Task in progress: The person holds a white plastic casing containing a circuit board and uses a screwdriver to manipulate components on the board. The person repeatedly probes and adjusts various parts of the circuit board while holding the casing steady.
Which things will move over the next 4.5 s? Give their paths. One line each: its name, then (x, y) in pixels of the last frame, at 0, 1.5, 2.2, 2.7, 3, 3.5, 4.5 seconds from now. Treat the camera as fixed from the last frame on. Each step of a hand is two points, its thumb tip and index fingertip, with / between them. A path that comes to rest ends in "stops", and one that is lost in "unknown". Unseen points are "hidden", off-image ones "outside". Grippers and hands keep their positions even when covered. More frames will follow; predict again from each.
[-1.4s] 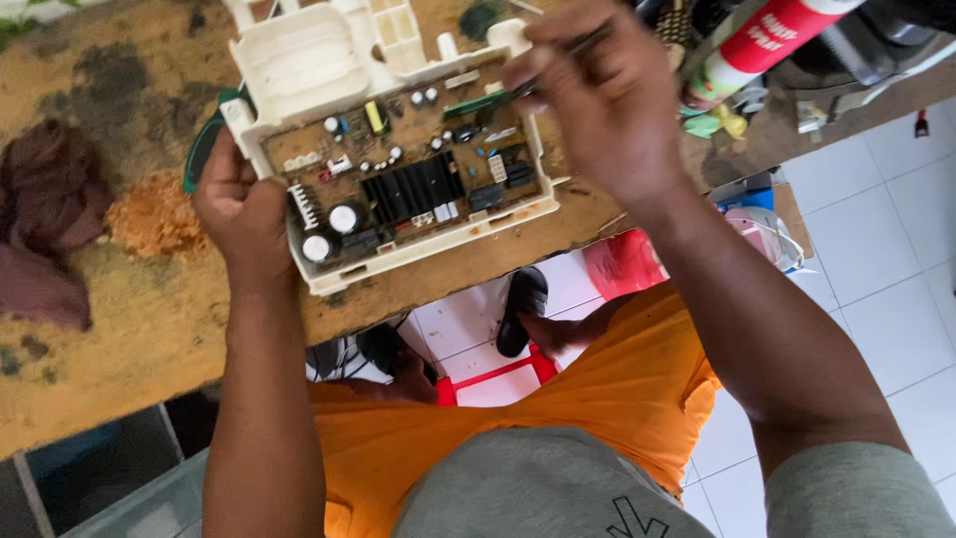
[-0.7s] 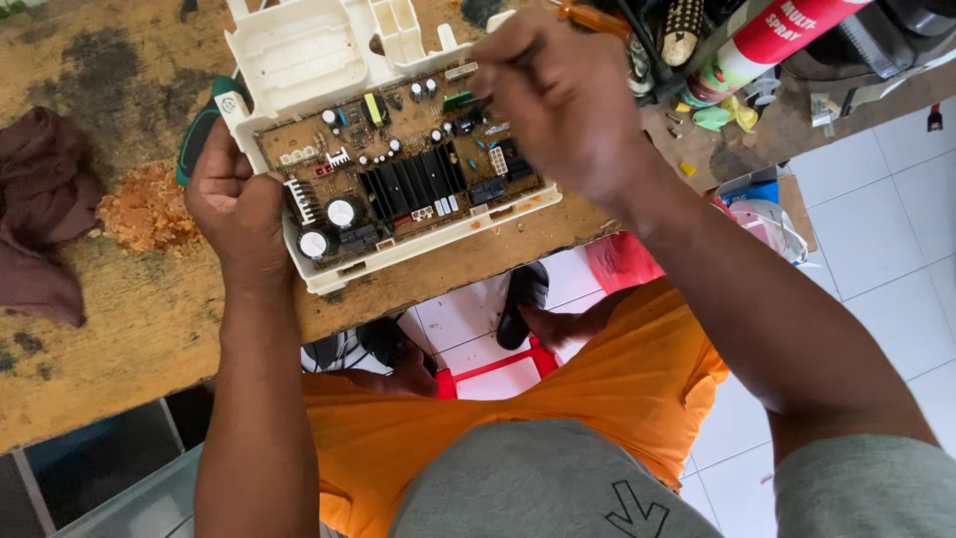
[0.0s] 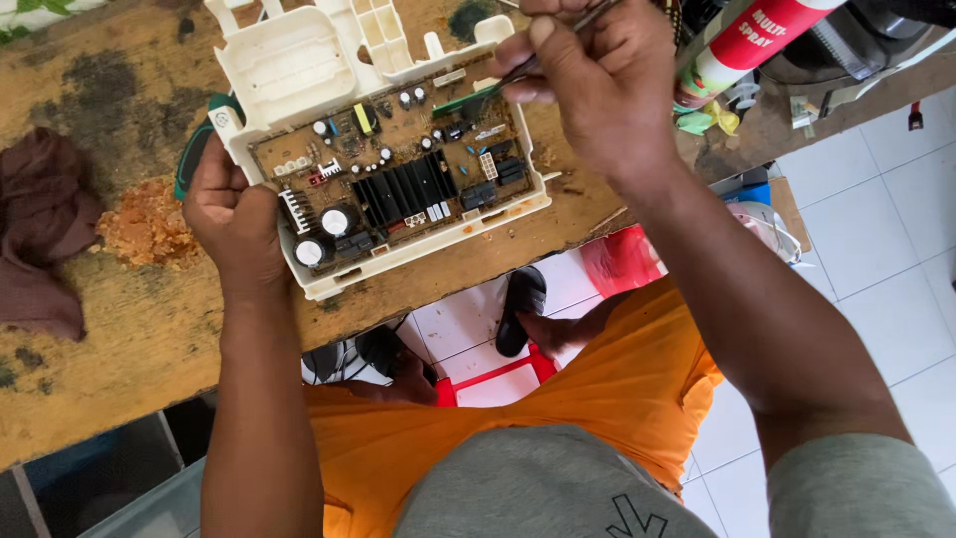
thin metal screwdriver: (547, 54) (500, 56) (515, 63) (530, 71) (527, 147) (545, 193) (548, 206)
right hand: (535, 21)/(519, 17) (467, 60)/(459, 66) (478, 55)/(481, 65) (501, 67)/(510, 64) (537, 157)/(536, 158) (568, 211)/(538, 211) (555, 237)/(535, 224)

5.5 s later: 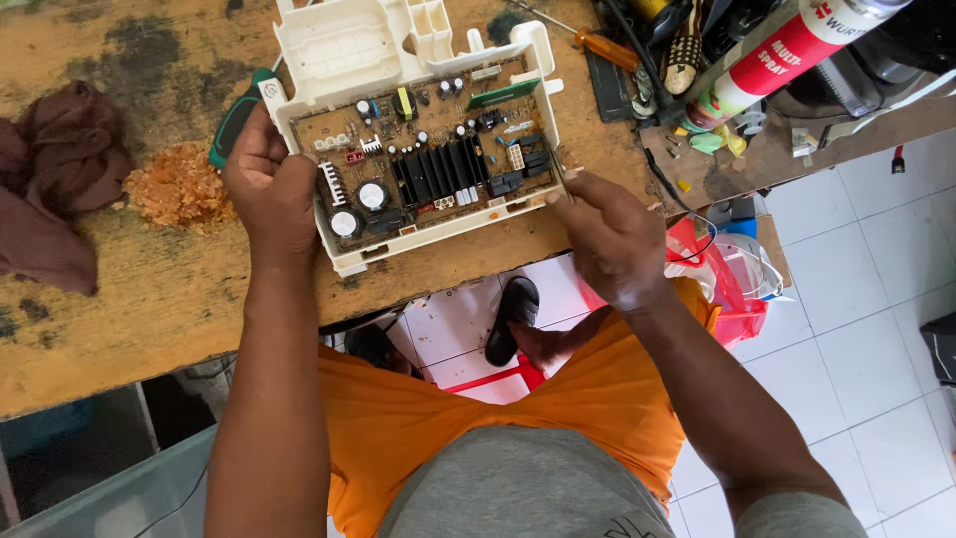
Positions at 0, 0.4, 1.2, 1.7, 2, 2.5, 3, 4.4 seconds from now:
thin metal screwdriver: (566, 190) (555, 161) (601, 126) (560, 182) (557, 175) (558, 167) (563, 153) (554, 156)
right hand: (570, 212)/(554, 200) (569, 195)/(546, 183) (615, 152)/(601, 139) (562, 196)/(537, 188) (561, 203)/(534, 191) (560, 192)/(531, 177) (570, 187)/(543, 178) (559, 184)/(547, 167)

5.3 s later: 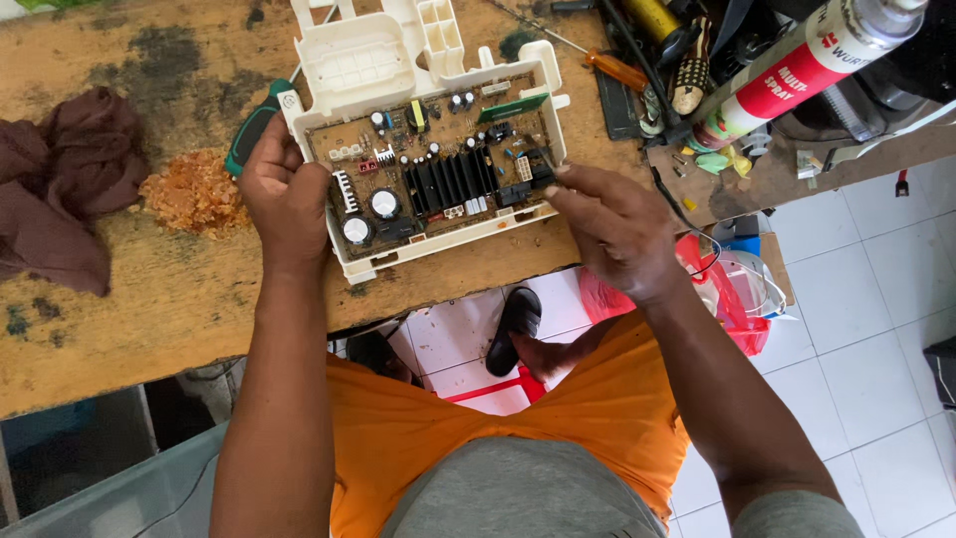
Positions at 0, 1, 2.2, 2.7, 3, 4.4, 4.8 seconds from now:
thin metal screwdriver: (560, 179) (574, 160) (559, 168) (561, 169) (566, 178) (583, 151) (628, 161)
right hand: (567, 203)/(549, 202) (577, 187)/(556, 181) (576, 193)/(559, 187) (578, 202)/(557, 191) (582, 203)/(563, 191) (585, 181)/(567, 176) (635, 172)/(630, 158)

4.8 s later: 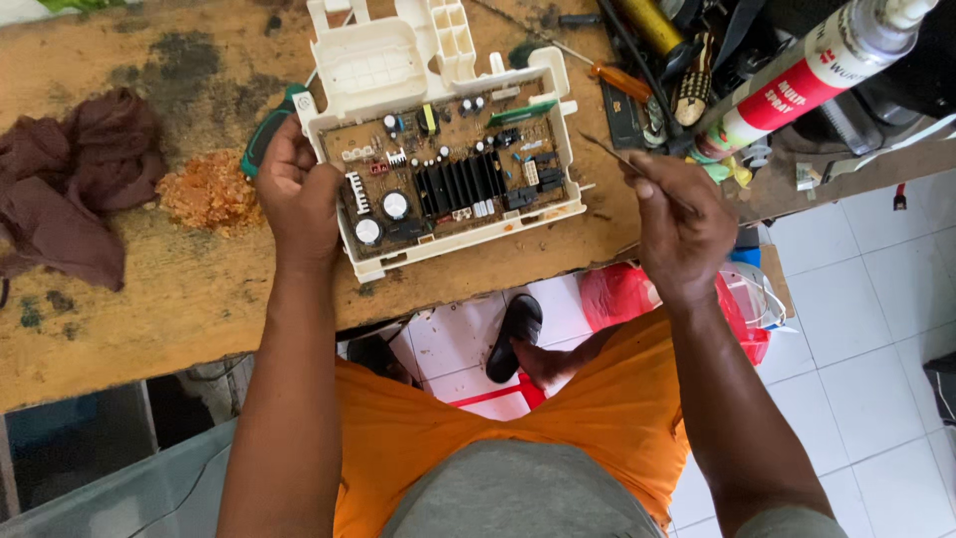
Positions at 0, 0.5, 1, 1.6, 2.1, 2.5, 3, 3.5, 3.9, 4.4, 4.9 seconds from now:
thin metal screwdriver: (633, 169) (573, 177) (567, 171) (569, 167) (542, 183) (576, 169) (553, 181) (591, 153) (594, 169) (598, 170) (601, 145)
right hand: (640, 179)/(635, 165) (575, 193)/(561, 194) (580, 177)/(563, 183) (576, 167)/(559, 171) (549, 211)/(535, 201) (590, 190)/(575, 187) (567, 203)/(544, 194) (598, 175)/(591, 177) (605, 177)/(591, 172) (602, 167)/(586, 163) (598, 142)/(580, 141)

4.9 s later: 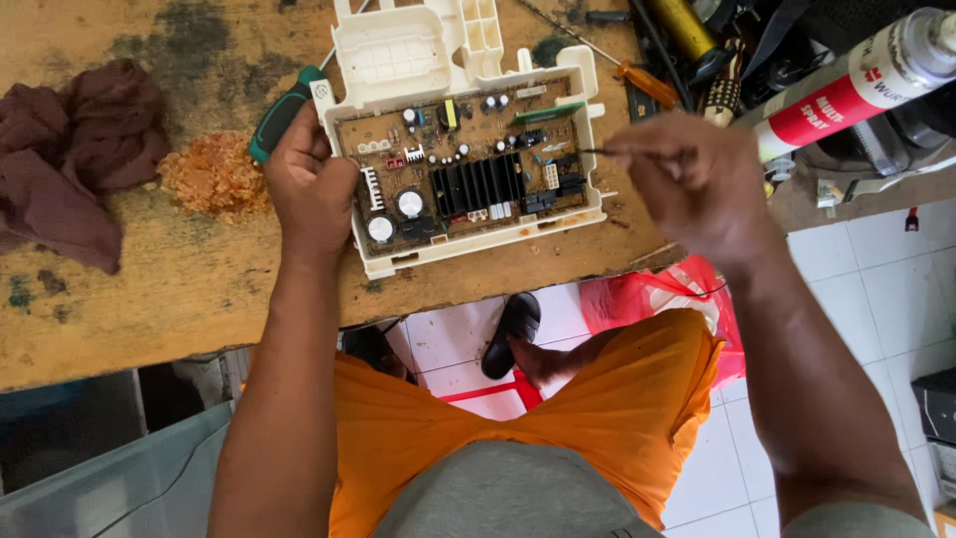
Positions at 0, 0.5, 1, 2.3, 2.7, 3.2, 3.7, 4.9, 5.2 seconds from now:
thin metal screwdriver: (630, 152) (631, 153) (607, 174) (644, 186) (632, 178) (506, 138) (535, 157) (651, 142) (622, 152)
right hand: (626, 148)/(609, 147) (643, 156)/(632, 147) (623, 191)/(613, 195) (644, 197)/(649, 182) (642, 186)/(648, 173) (495, 140)/(501, 136) (540, 164)/(527, 170) (656, 140)/(654, 130) (629, 154)/(624, 146)

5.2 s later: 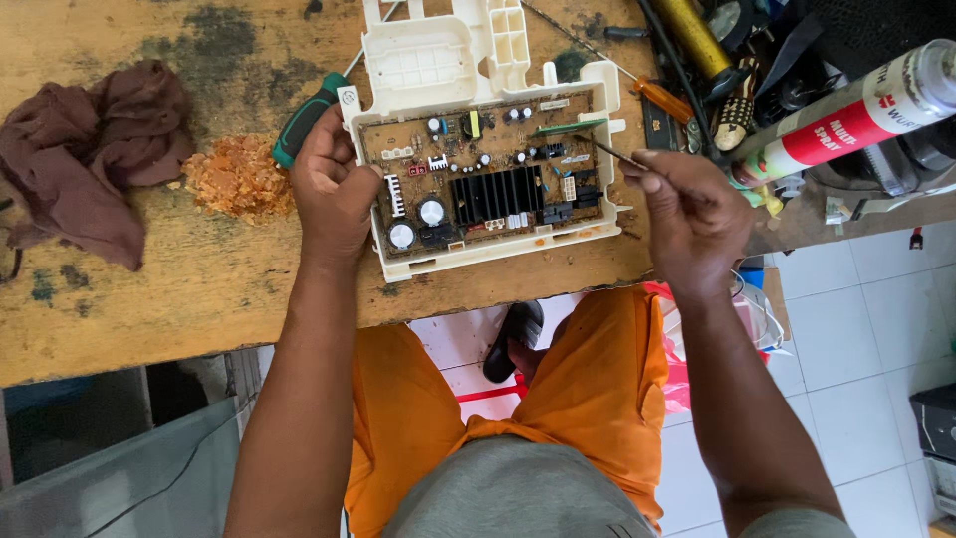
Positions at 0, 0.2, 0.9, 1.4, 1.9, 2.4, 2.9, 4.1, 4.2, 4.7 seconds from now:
thin metal screwdriver: (639, 167) (642, 178) (611, 188) (622, 192) (720, 200) (629, 191) (634, 184) (625, 199) (621, 188) (692, 181)
right hand: (646, 170)/(642, 161) (651, 185)/(646, 177) (609, 201)/(605, 188) (623, 210)/(622, 197) (709, 193)/(700, 181) (626, 203)/(619, 193) (638, 207)/(632, 195) (621, 213)/(616, 207) (623, 206)/(614, 197) (692, 203)/(682, 191)

